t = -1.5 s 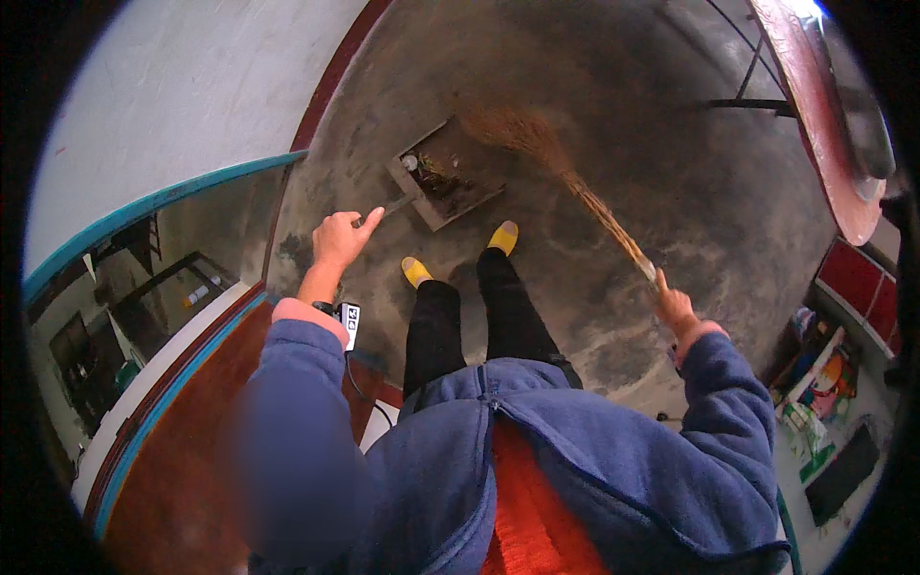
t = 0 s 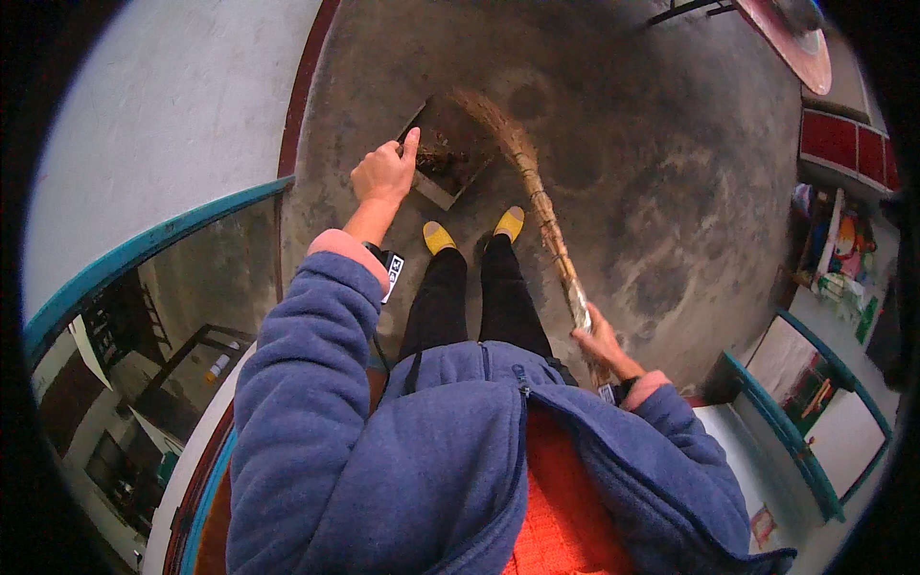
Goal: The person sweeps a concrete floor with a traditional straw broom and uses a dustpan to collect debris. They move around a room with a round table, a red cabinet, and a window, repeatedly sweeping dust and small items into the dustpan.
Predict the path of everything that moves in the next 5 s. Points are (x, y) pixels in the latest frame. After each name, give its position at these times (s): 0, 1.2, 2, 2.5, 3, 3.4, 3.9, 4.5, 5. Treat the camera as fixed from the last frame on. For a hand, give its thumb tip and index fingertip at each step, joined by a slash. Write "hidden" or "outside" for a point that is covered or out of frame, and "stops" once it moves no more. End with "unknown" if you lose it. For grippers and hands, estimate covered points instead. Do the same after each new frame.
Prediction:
straw broom: (536, 191) (524, 212) (543, 200) (547, 216) (501, 207) (526, 199) (508, 161) (550, 119) (534, 113)
long-handled dustpan: (446, 152) (443, 165) (448, 160) (403, 184) (410, 181) (404, 182) (384, 199) (408, 168) (432, 211)
left hand: (417, 134)/(398, 151) (418, 136)/(394, 152) (412, 151)/(389, 171) (338, 194)/(324, 208) (341, 186)/(327, 200) (328, 201)/(319, 214) (319, 221)/(313, 233) (361, 267)/(359, 284) (375, 361)/(398, 364)
right hand: (574, 330)/(586, 297) (553, 342)/(561, 314) (562, 346)/(574, 317) (556, 311)/(559, 305) (571, 321)/(569, 297) (577, 307)/(578, 282) (569, 279)/(567, 261) (635, 198)/(643, 201) (646, 146)/(657, 140)

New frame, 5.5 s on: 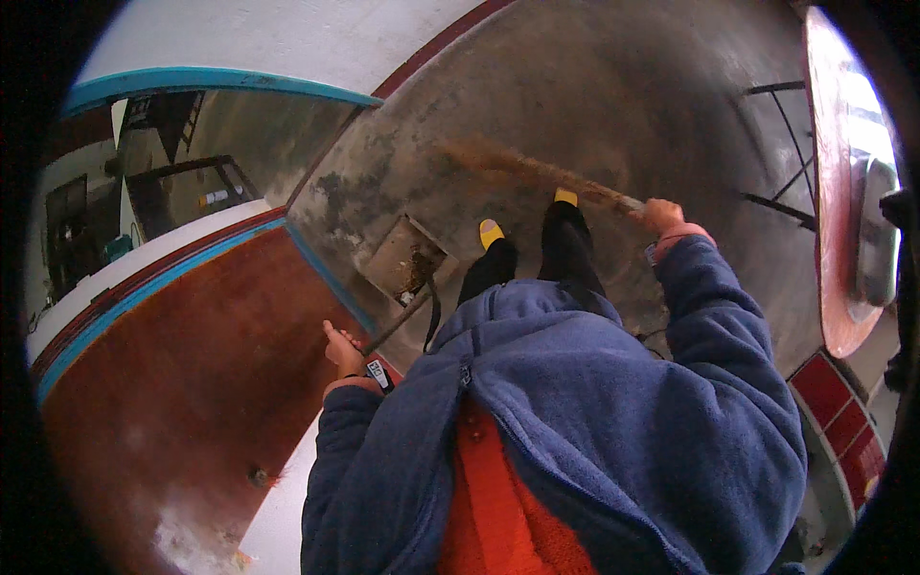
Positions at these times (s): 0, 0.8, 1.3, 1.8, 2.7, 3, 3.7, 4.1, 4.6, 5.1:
straw broom: (546, 174) (516, 90) (573, 56) (596, 83) (732, 167) (764, 190) (687, 74) (729, 161) (678, 101) (699, 92)
long-handled dustpan: (407, 263) (435, 166) (429, 132) (458, 95) (579, 35) (592, 36) (592, 39) (590, 44) (588, 39) (587, 35)
left hand: (326, 320)/(344, 334) (321, 287)/(344, 293) (338, 177)/(357, 198) (365, 135)/(377, 168) (496, 6)/(490, 32) outside/(505, 19) outside/(501, 20) outside/(510, 18) (544, 1)/(521, 19) (551, 1)/(526, 13)
right hand: (629, 216)/(650, 215) (602, 114)/(617, 108) (627, 95)/(649, 111) (675, 145)/(690, 160) (720, 249)/(718, 263) (744, 216)/(740, 224) (673, 101)/(669, 116) (710, 159)/(698, 167) (649, 101)/(640, 108) (680, 93)/(667, 103)

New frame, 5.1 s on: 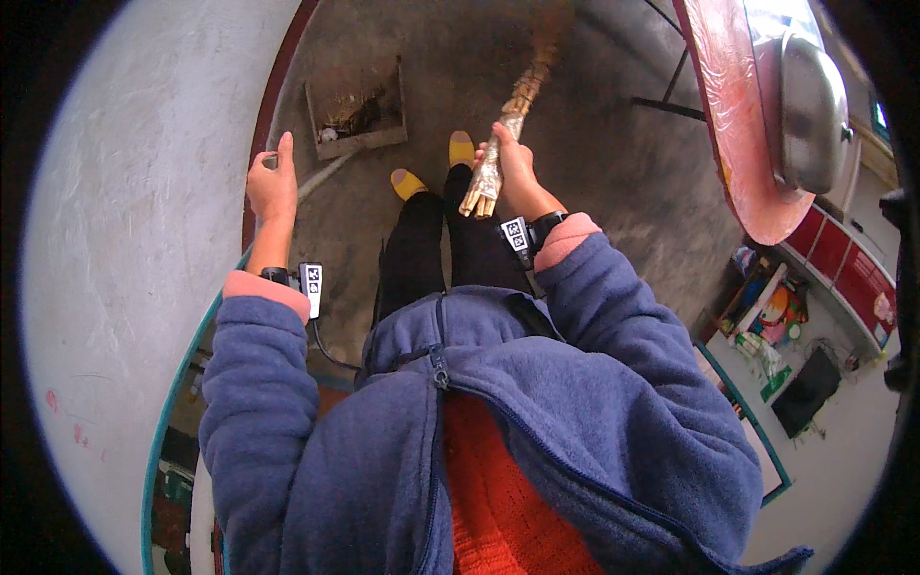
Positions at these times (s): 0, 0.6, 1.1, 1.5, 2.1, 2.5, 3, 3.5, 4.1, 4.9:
straw broom: (520, 101) (497, 99) (494, 97) (498, 90) (496, 95) (497, 98) (496, 98) (514, 105) (573, 96) (586, 94)
left hand: (288, 137)/(279, 160) (290, 137)/(266, 144) (413, 146)/(411, 133) (562, 220)/(566, 218) (553, 217)/(558, 211) (539, 202)/(538, 194) (542, 218)/(540, 203) (377, 133)/(381, 122) (290, 169)/(276, 143) (267, 167)/(247, 162)
right hand: (496, 124)/(485, 141) (456, 145)/(460, 149) (451, 179)/(484, 151) (450, 183)/(478, 153) (459, 171)/(476, 166) (459, 168)/(469, 159) (472, 160)/(477, 146) (504, 165)/(505, 172) (541, 194)/(541, 196) (562, 162)/(555, 169)

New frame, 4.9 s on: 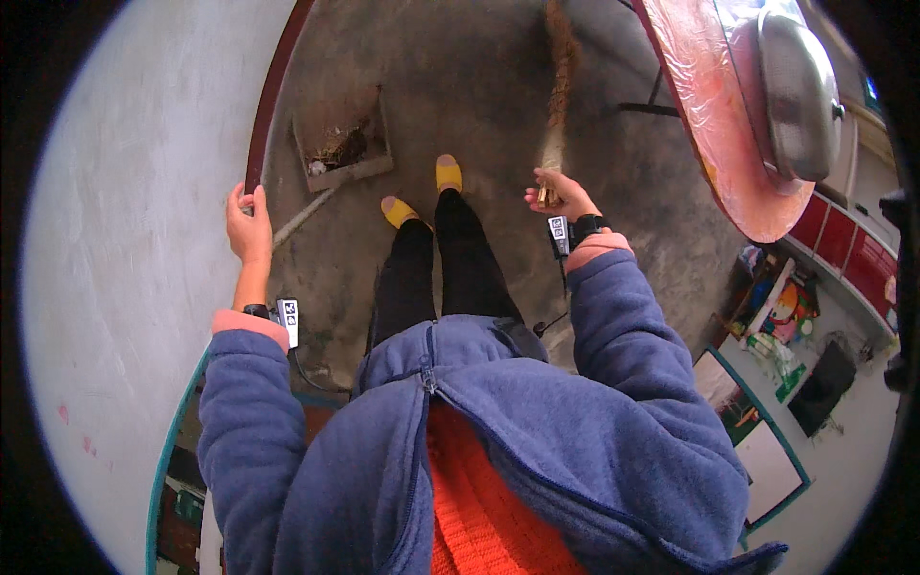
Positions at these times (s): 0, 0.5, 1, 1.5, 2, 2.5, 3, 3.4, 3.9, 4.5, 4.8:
straw broom: (558, 101) (574, 102) (577, 92) (449, 114) (506, 157) (436, 132) (433, 119) (432, 125) (453, 137) (447, 161) (441, 157)
long-handled dustpan: (342, 141) (334, 130) (330, 122) (321, 133) (310, 146) (294, 165) (299, 165) (303, 164) (318, 158) (282, 169) (282, 169)
left hand: (258, 189)/(242, 185) (260, 184)/(244, 182) (259, 182)/(245, 181) (262, 180)/(252, 181) (266, 175)/(258, 174) (269, 174)/(263, 173) (280, 177)/(276, 180) (277, 192)/(265, 189) (270, 199)/(249, 190) (277, 172)/(230, 164) (300, 141)/(268, 139)
right hand: (540, 170)/(536, 179) (556, 177)/(560, 185) (563, 141)/(557, 157) (492, 222)/(491, 232) (501, 242)/(505, 251) (475, 233)/(481, 242) (470, 218)/(472, 223) (451, 213)/(457, 219) (472, 240)/(479, 220) (474, 271)/(498, 287) (476, 270)/(506, 294)

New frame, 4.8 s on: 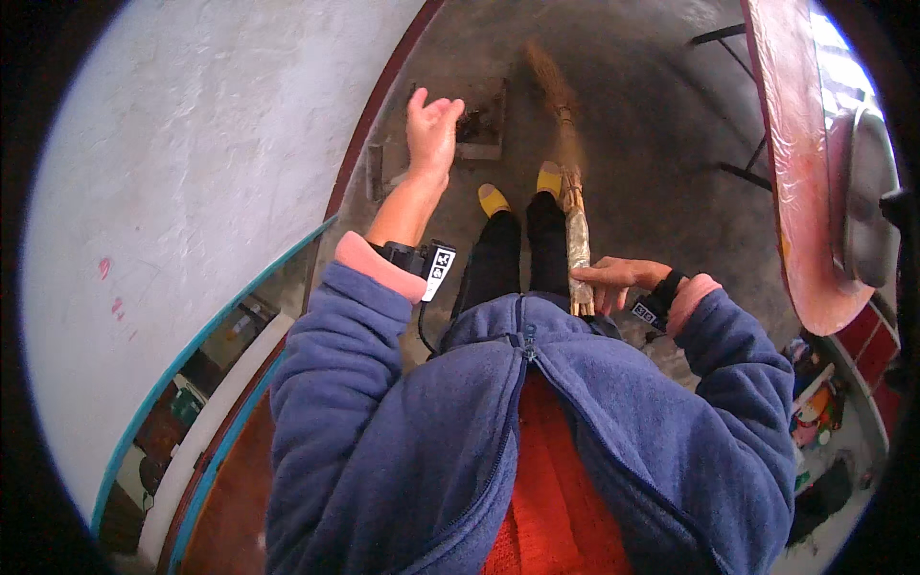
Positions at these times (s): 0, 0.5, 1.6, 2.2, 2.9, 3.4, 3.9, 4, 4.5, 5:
left hand: (460, 104)/(424, 92) (470, 126)/(442, 99) (493, 186)/(498, 159) (499, 154)/(491, 143) (500, 140)/(499, 138) (490, 128)/(502, 128) (453, 124)/(469, 120) (451, 122)/(467, 118) (464, 114)/(479, 114) (416, 127)/(420, 117)
right hand: (574, 272)/(589, 303) (446, 255)/(436, 239) (438, 258)/(436, 234) (448, 240)/(442, 208) (472, 251)/(466, 229) (467, 258)/(456, 243) (490, 232)/(475, 220) (484, 246)/(469, 229) (452, 289)/(429, 271) (505, 231)/(504, 184)

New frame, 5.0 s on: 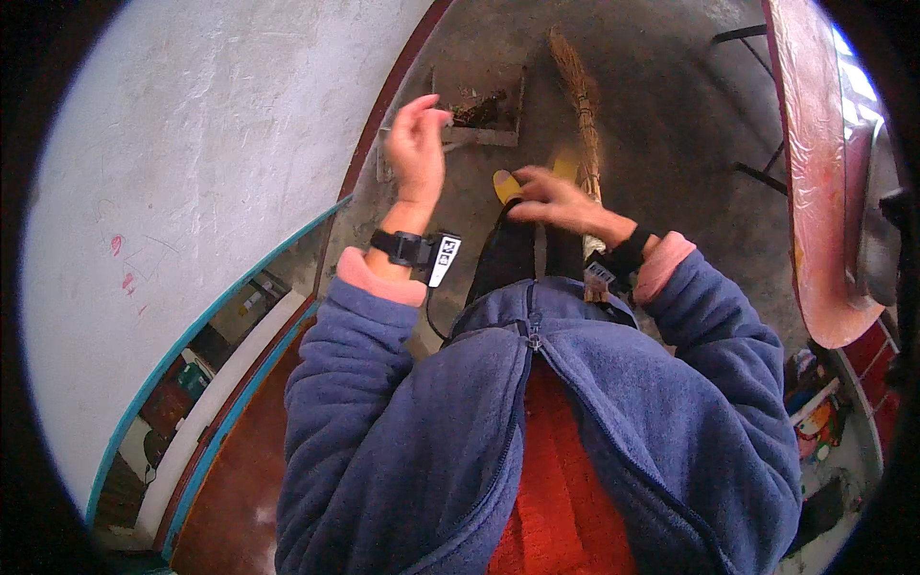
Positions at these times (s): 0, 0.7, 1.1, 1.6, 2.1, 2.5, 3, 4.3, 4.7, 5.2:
straw broom: (589, 149) (642, 135) (632, 127) (623, 110) (621, 111) (616, 106) (615, 103) (617, 88) (617, 93) (618, 101)
left hand: (432, 110)/(436, 100) (397, 125)/(401, 152) (398, 121)/(398, 147) (484, 139)/(466, 104) (603, 218)/(602, 203) (605, 225)/(604, 215) (609, 211)/(612, 208) (633, 256)/(638, 249) (621, 205)/(621, 170) (625, 235)/(638, 188)
right hand: (518, 216)/(519, 170) (628, 182)/(635, 180) (604, 179)/(616, 179) (574, 150)/(599, 143) (563, 150)/(612, 134) (558, 139)/(603, 130) (560, 131)/(598, 125) (572, 98)/(591, 100) (563, 116)/(595, 109) (558, 138)/(601, 127)

